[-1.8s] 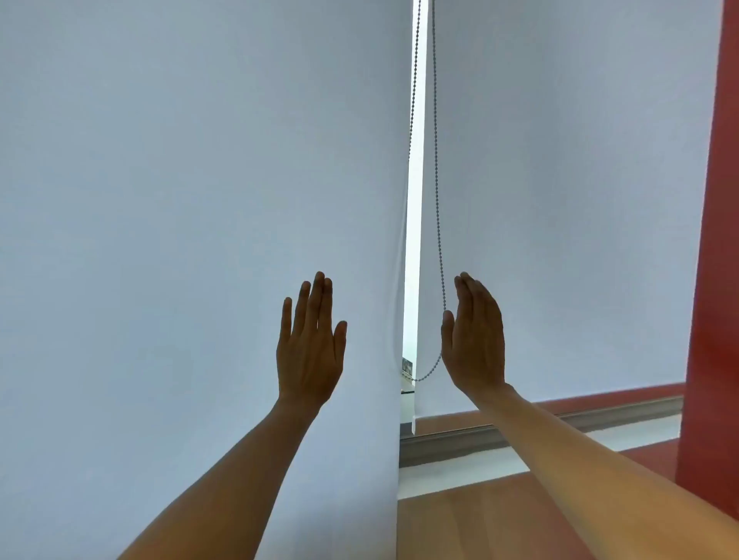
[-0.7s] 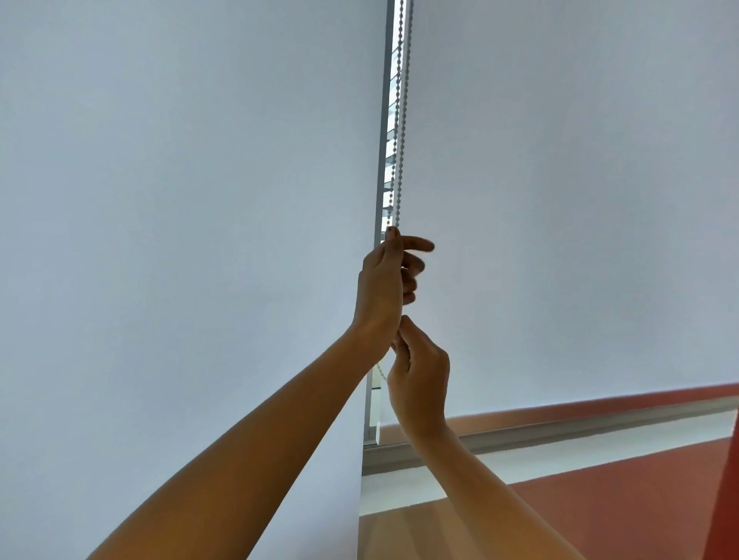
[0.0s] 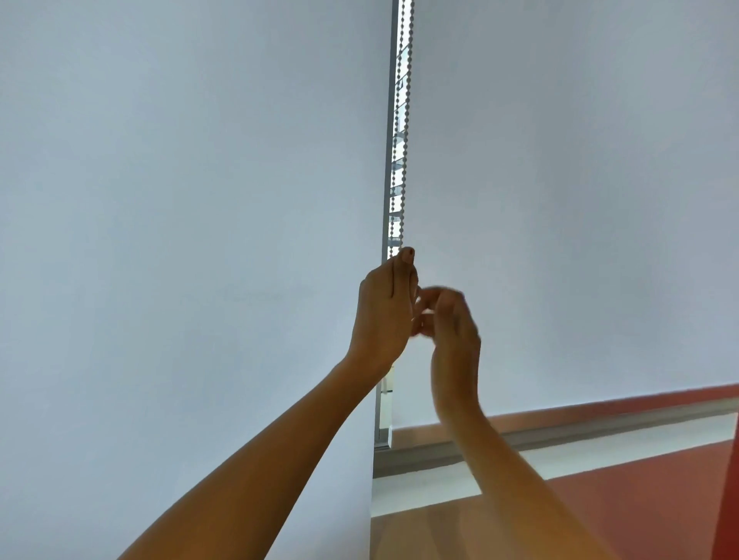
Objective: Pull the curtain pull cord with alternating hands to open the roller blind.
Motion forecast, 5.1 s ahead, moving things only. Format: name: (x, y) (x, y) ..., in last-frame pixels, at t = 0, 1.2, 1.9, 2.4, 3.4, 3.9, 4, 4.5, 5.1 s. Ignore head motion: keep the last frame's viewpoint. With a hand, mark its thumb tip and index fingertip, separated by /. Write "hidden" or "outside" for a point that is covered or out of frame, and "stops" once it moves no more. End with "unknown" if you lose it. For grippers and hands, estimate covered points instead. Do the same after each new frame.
white beaded pull cord: (402, 202) (403, 124) (411, 233) (402, 126) (395, 132) (371, 228) (369, 237) (395, 205) (390, 193)
pale grey roller blind: (191, 277) (191, 277) (198, 257) (204, 258) (198, 265) (197, 264) (196, 257) (180, 238) (185, 226)
left hand: (404, 249)/(411, 294) (331, 158)/(395, 182) (388, 102)/(385, 159) (404, 134)/(401, 188) (365, 279)/(403, 315) (343, 156)/(418, 190) (365, 144)/(427, 186) (398, 117)/(384, 166) (398, 251)/(399, 302)
right hand: (441, 295)/(414, 303) (404, 137)/(385, 192) (378, 364)/(379, 412) (432, 267)/(400, 288) (380, 134)/(394, 164) (353, 298)/(358, 342) (352, 327)/(362, 371) (360, 328)/(368, 365) (410, 150)/(398, 182)

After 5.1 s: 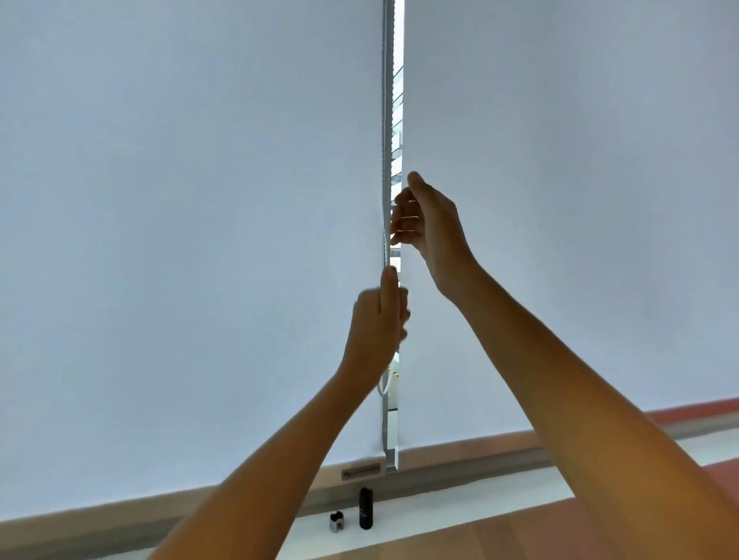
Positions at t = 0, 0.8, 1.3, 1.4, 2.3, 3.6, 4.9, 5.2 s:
white beaded pull cord: (387, 219) (396, 269) (376, 228) (377, 238) (402, 219) (374, 228) (383, 269) (394, 243)
pale grey roller blind: (191, 254) (179, 226) (173, 177) (178, 177) (185, 146) (237, 66) hidden hidden
left hand: (396, 276)/(399, 327) (360, 308)/(396, 334) (367, 181)/(416, 214) (383, 172)/(399, 213) (404, 250)/(413, 303) (367, 208)/(391, 256) (384, 374)/(377, 417) (392, 370)/(390, 414)
right hand: (405, 177)/(394, 208) (382, 137)/(386, 186) (362, 341)/(364, 389) (366, 356)/(369, 401) (419, 181)/(391, 211) (358, 368)/(360, 414) (381, 181)/(382, 221) (402, 183)/(384, 219)

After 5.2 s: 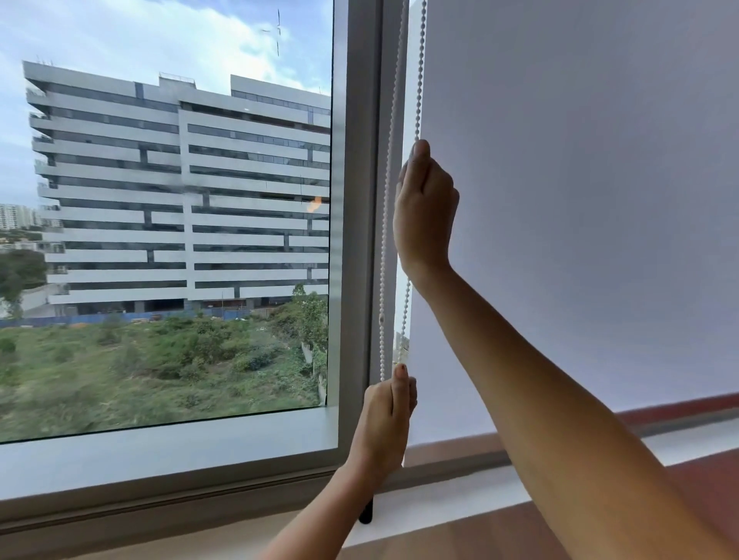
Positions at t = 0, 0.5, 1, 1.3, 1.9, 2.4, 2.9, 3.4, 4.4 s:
white beaded pull cord: (412, 219) (403, 203) (392, 222) (406, 170) (420, 227) (399, 231) (384, 201) (375, 191) (384, 222)
left hand: (403, 363)/(400, 412) (358, 225)/(411, 240) (403, 174)/(391, 228) (407, 182)/(407, 244) (425, 353)/(416, 413) (390, 340)/(396, 394) (373, 272)/(390, 264) (372, 200)/(383, 247) (377, 364)/(373, 420)
right hand: (425, 148)/(402, 190) (401, 248)/(377, 270) (381, 390)/(369, 409) (403, 350)/(389, 370) (429, 119)/(396, 152) (406, 105)/(412, 153) (367, 286)/(352, 330) (350, 348)/(352, 396) (404, 192)/(368, 219)

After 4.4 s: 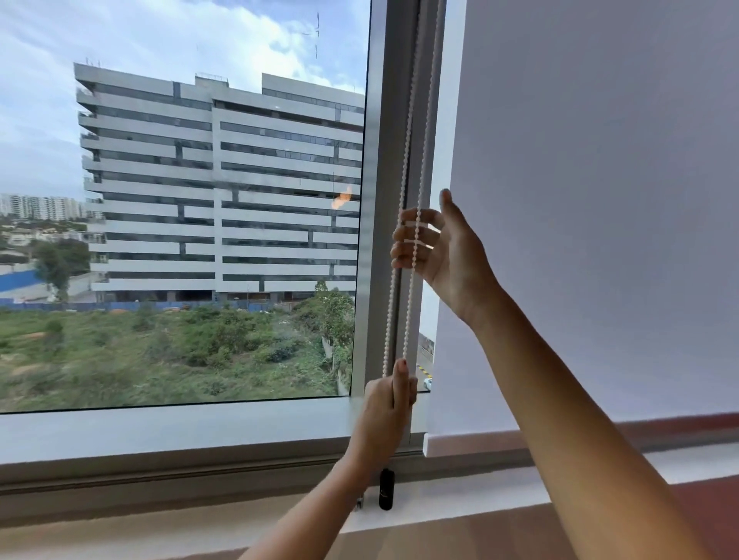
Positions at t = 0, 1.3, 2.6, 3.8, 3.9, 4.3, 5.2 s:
white beaded pull cord: (417, 219) (413, 203) (445, 199) (449, 152) (447, 166) (429, 185) (436, 181)
left hand: (406, 355)/(401, 408) (361, 234)/(424, 261) (441, 242)/(457, 302) (370, 308)/(421, 354) (356, 279)/(415, 313) (351, 187)/(415, 216) (438, 200)/(440, 264)
right hand: (439, 190)/(403, 216) (406, 255)/(381, 281) (466, 223)/(416, 250) (443, 171)/(426, 231) (441, 187)/(423, 246) (412, 290)/(397, 345) (450, 319)/(412, 344)

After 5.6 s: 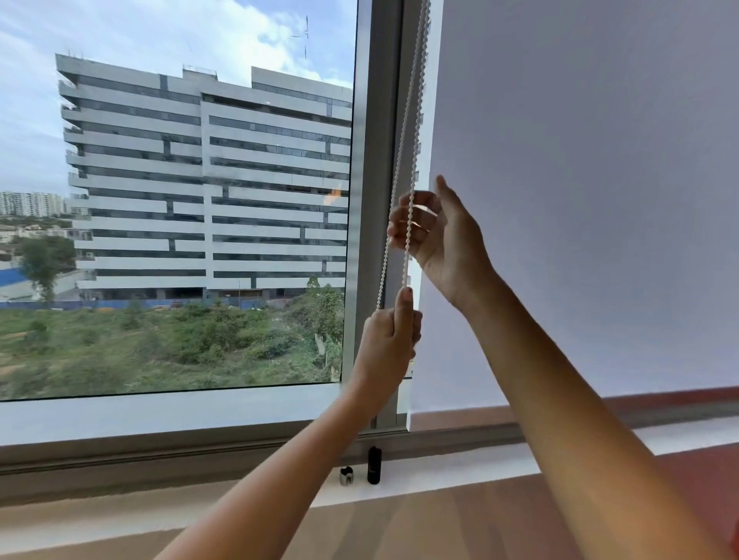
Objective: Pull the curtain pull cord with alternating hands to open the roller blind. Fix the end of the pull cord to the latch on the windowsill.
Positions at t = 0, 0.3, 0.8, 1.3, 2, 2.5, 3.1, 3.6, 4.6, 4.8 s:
white beaded pull cord: (411, 196) (408, 219) (408, 233) (406, 193) (411, 241) (405, 281) (370, 282) (355, 273) (360, 279) (362, 282)
small silver and black clip: (345, 475) (345, 475) (345, 475) (345, 475) (345, 475) (345, 475) (345, 475) (345, 449) (345, 379) (342, 389)
left hand: (406, 289)/(403, 341) (405, 297)/(397, 347) (405, 304)/(390, 351) (379, 389)/(390, 398) (386, 405)/(379, 389) (391, 387)/(386, 388) (346, 372)/(338, 368) (327, 363)/(323, 362) (341, 371)/(346, 366) (344, 373)/(350, 367)
right hand: (435, 179)/(403, 201) (426, 110)/(421, 155) (436, 116)/(428, 164) (395, 304)/(383, 337) (398, 392)/(393, 388) (394, 398)/(389, 388) (358, 468)/(337, 450) (353, 472)/(337, 471) (348, 381)/(343, 366) (346, 390)/(340, 374)

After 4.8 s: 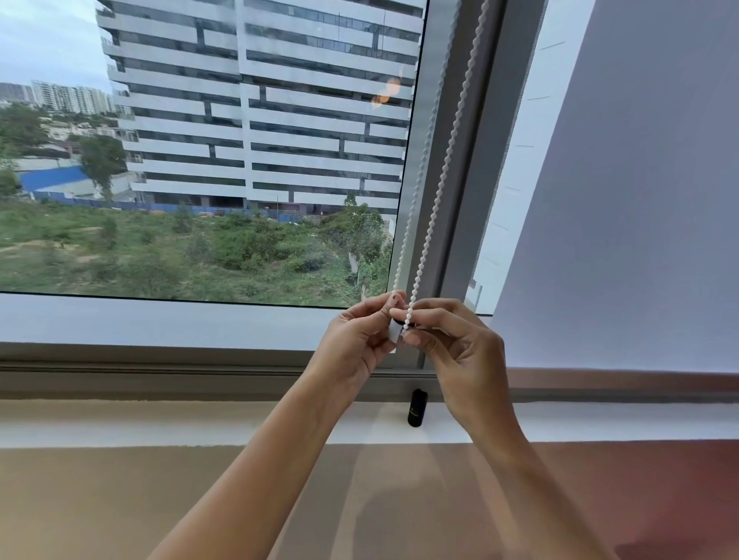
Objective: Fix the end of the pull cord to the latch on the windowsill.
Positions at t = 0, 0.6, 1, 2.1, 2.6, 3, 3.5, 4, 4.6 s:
white beaded pull cord: (442, 179) (464, 175) (462, 188) (438, 180) (459, 185) (479, 189) (470, 187) stops
small silver and black clip: (397, 329) (415, 335) (416, 326) (395, 325) (415, 340) (427, 350) stops
black oblong cord latch: (417, 408) (417, 408) (417, 408) (402, 390) (417, 375) (422, 387) (424, 388) (422, 387) (424, 380)
left hand: (401, 308)/(412, 302) (416, 318)/(429, 308) (428, 333)/(424, 311) (411, 320)/(398, 324) (419, 329)/(419, 333) (431, 336)/(440, 340) (420, 337)/(432, 336) (425, 344)/(434, 336) (425, 341)/(435, 333)
right hand: (404, 333)/(398, 311) (421, 336)/(432, 330) (429, 340)/(436, 329) (391, 393)/(399, 382) (413, 373)/(408, 351) (417, 379)/(410, 361) (420, 378)/(411, 359) (421, 370)/(401, 369) (422, 364)/(403, 358)

